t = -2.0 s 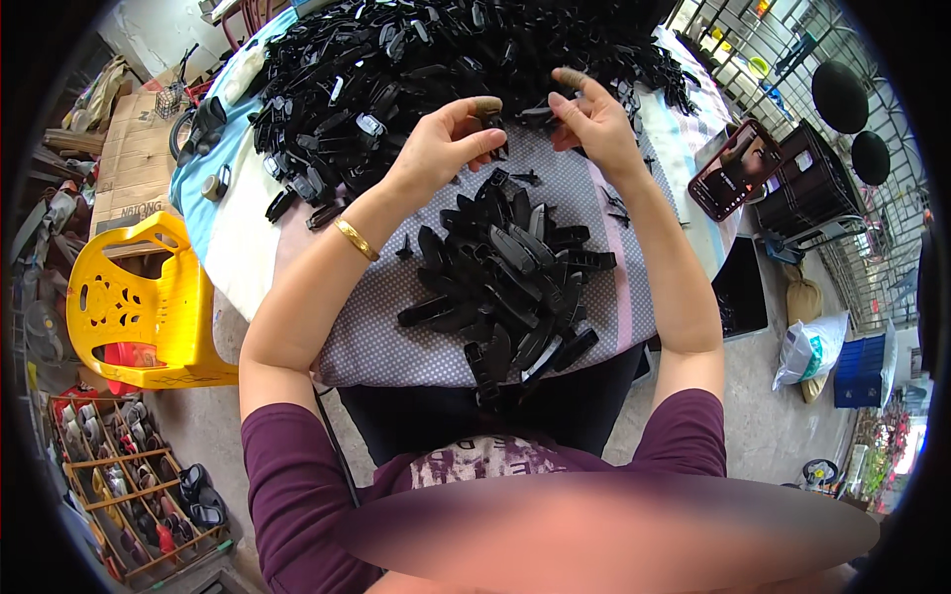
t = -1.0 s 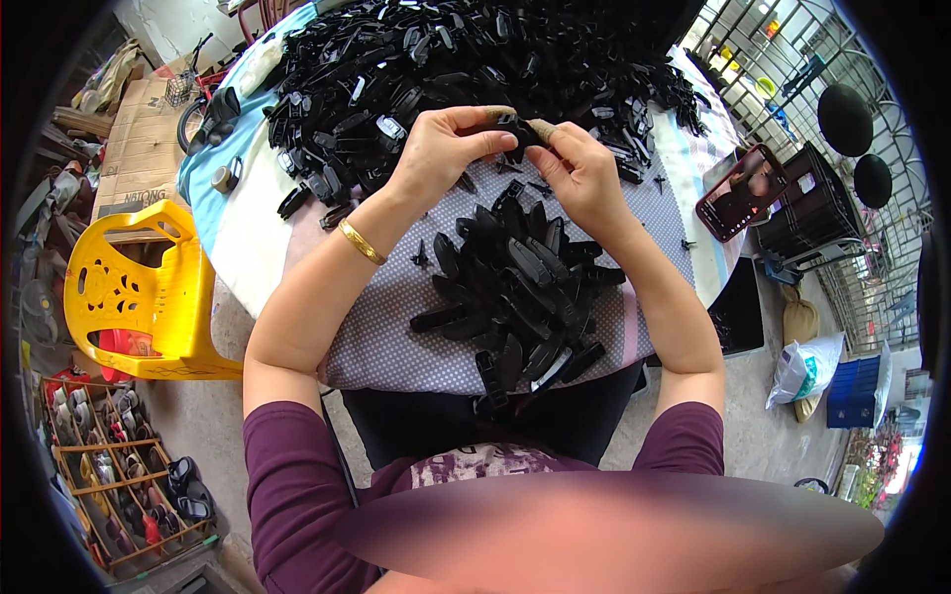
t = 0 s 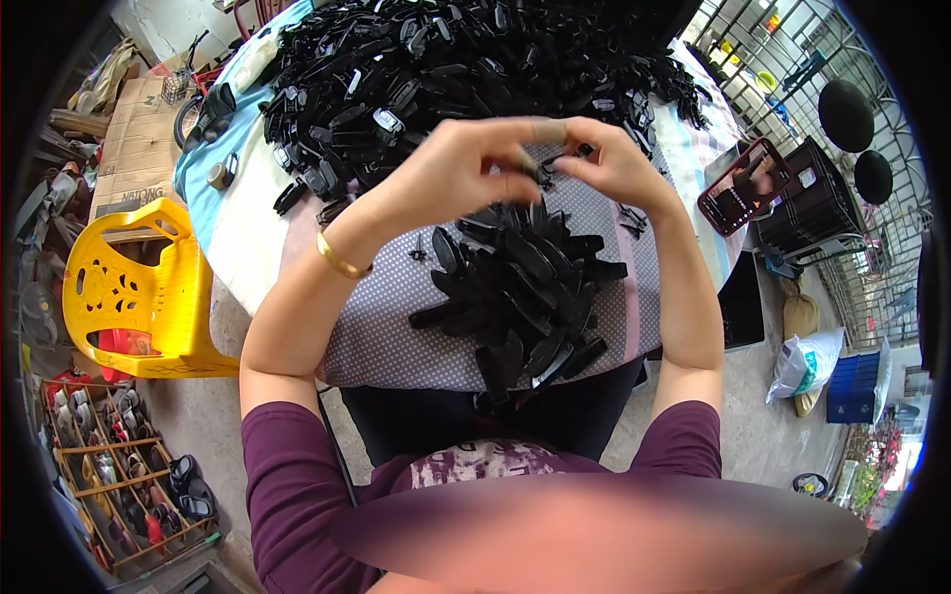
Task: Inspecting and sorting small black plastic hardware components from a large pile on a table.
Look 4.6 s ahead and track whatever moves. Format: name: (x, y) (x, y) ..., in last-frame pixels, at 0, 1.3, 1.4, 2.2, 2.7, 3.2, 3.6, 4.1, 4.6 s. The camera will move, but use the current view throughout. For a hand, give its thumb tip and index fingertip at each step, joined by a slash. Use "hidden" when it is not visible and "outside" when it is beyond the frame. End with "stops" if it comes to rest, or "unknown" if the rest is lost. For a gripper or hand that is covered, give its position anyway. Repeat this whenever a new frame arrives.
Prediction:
black plastic clip: hidden (495, 131) (487, 129) (514, 130) (522, 143) hidden hidden hidden hidden
black plastic clip: hidden hidden hidden hidden hidden hidden (472, 131) (481, 134) (489, 142)
left hand: (526, 183)/(548, 144) (480, 139)/(494, 126) (469, 123)/(489, 102) (500, 132)/(513, 109) (509, 136)/(523, 116) (526, 244)/(566, 193) (446, 157)/(466, 150) (469, 130)/(473, 123) (469, 147)/(494, 119)
right hand: (553, 173)/(538, 134) (548, 161)/(544, 136) (546, 150)/(542, 123) (528, 154)/(527, 124) (510, 173)/(516, 157) (592, 121)/(581, 102) (534, 137)/(544, 121) (539, 138)/(538, 117) (558, 115)/(535, 106)

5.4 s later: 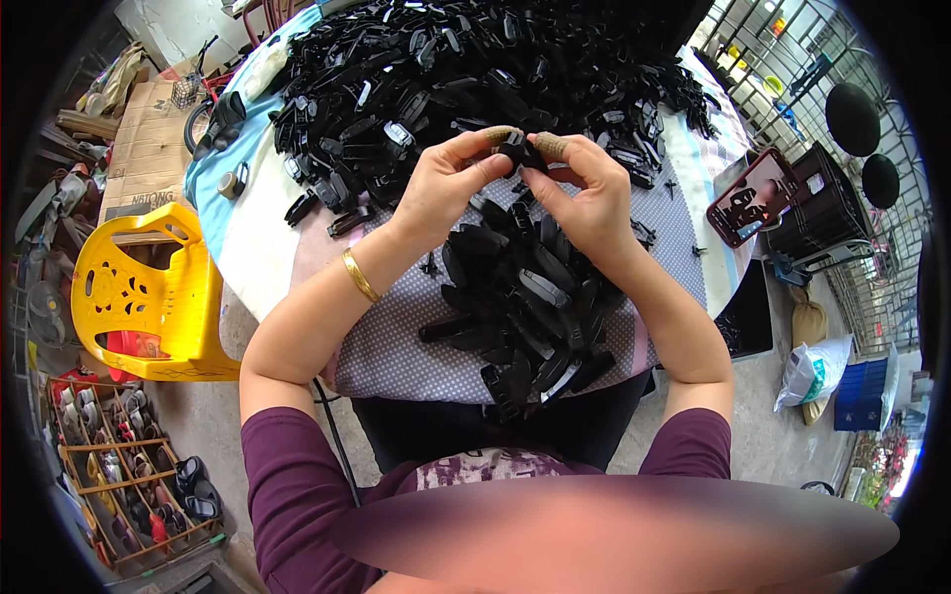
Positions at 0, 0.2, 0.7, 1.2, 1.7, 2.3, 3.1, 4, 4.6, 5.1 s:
small pile of black plastic clips: (526, 301) (526, 301) (526, 301) (526, 320) (554, 388) (553, 314) hidden hidden hidden hidden
large heap of black plastic parts: (473, 82) (473, 82) (473, 82) (473, 82) (473, 82) (473, 82) (473, 82) (473, 82) (473, 82) (464, 61)
black plastic clip: (516, 151) (517, 152) (517, 172) hidden hidden hidden hidden hidden hidden hidden
left hand: (502, 161)/(514, 134) (503, 161)/(513, 134) (502, 171)/(518, 153) (508, 263)/(518, 221) (546, 458)/(565, 387) (553, 270)/(548, 217) (523, 459)/(556, 435) (504, 344)/(515, 323) (418, 237)/(417, 194) (433, 149)/(397, 100)
right hand: (527, 175)/(528, 140) (525, 176)/(529, 144) (506, 199)/(512, 184) (538, 304)/(523, 229) (557, 456)/(558, 385) (554, 315)/(569, 253) (578, 434)/(587, 424) (586, 409)/(596, 407) (619, 280)/(624, 259) (455, 3)/outside

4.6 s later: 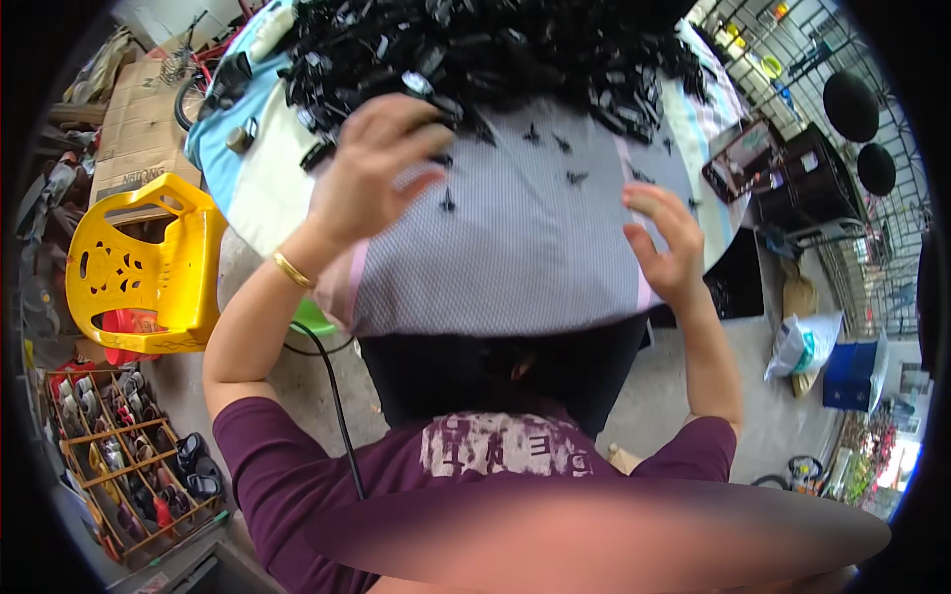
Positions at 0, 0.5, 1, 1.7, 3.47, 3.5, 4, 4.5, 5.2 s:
large heap of black plastic parts: (483, 62) (485, 20) (490, 39) (518, 54) stops
black plastic clip: hidden hidden hidden hidden (549, 125) (548, 125) (551, 136) (560, 146) (557, 255)
left hand: (444, 176)/(446, 135) (453, 99)/(418, 53) (485, 89)/(460, 45) (510, 101)/(511, 79) (533, 140)/(535, 117) (534, 140)/(536, 117) (534, 132)/(546, 115) (546, 156)/(551, 119) (545, 182)/(565, 168)
right hand: (632, 223)/(636, 204) outside (506, 18)/(509, 2) (573, 56)/(580, 35) (558, 151)/(560, 120) (558, 151)/(559, 121) (541, 163)/(545, 146) (590, 153)/(577, 133) (586, 119)/(574, 99)

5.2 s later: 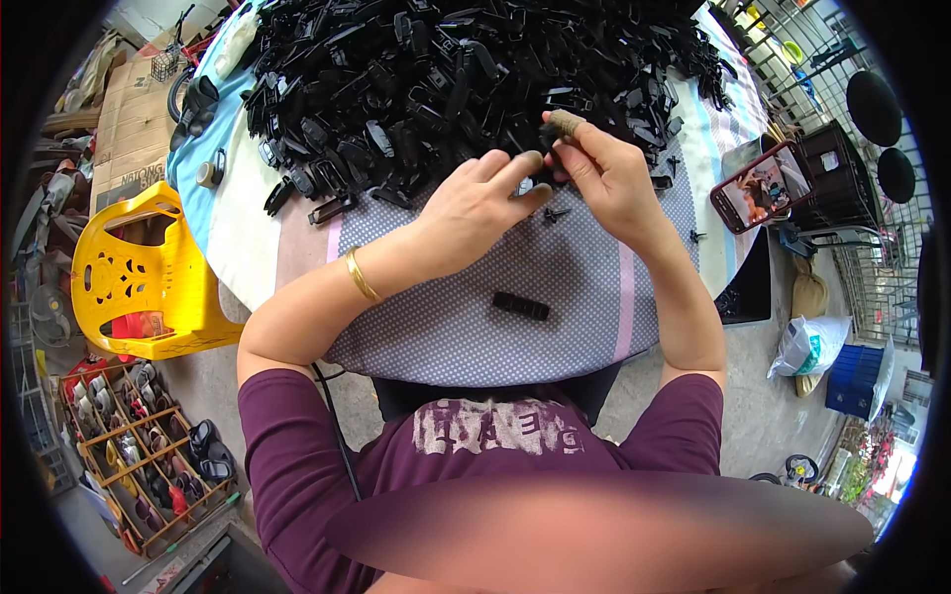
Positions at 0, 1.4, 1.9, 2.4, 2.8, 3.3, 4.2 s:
black plastic clip: (547, 154) (515, 190) (523, 274) stops
black plastic clip: hidden hidden (490, 178) (504, 174) (511, 166) (508, 176) (484, 281)
left hand: (514, 218)/(537, 201) (504, 190)/(520, 166) (477, 196)/(483, 171) (492, 169)/(500, 156) (493, 166)/(504, 144) (498, 174)/(509, 143) (502, 188)/(535, 161)
right hand: (561, 147)/(549, 121) (521, 214)/(531, 192) (537, 204)/(533, 190) (531, 178)/(531, 163) (527, 178)/(536, 149) (512, 195)/(524, 161) (575, 170)/(567, 156)

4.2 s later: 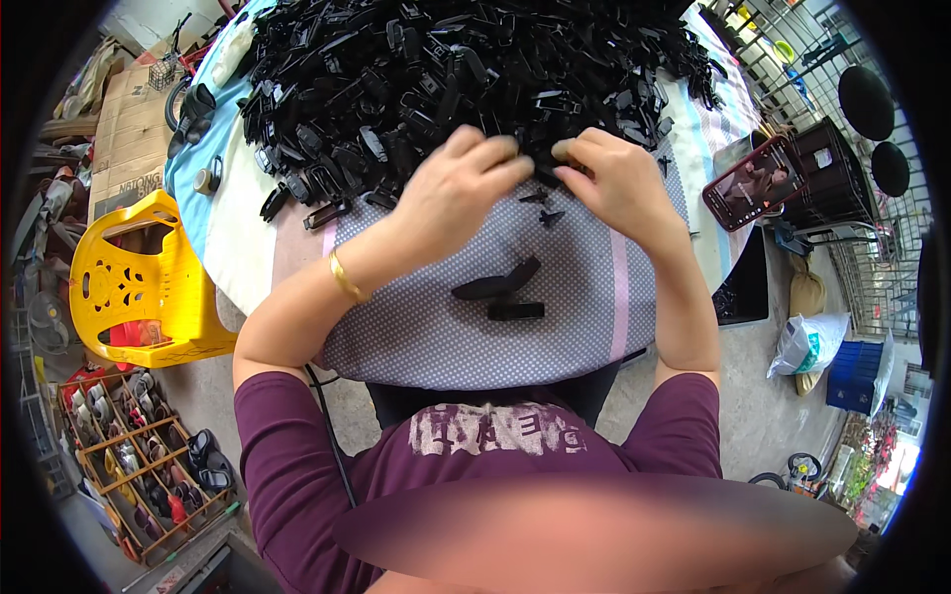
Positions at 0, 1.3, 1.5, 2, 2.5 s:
black plastic clip: hidden (513, 164) (516, 163) (525, 165) (490, 254)
left hand: (494, 191)/(525, 164) (503, 159)/(514, 127) (507, 159)/(515, 123) (507, 163)/(527, 128) (503, 266)/(532, 228)
right hand: (565, 172)/(558, 158) (542, 160)/(524, 149) (541, 162)/(524, 150) (516, 196)/(516, 171) (569, 138)/(567, 120)

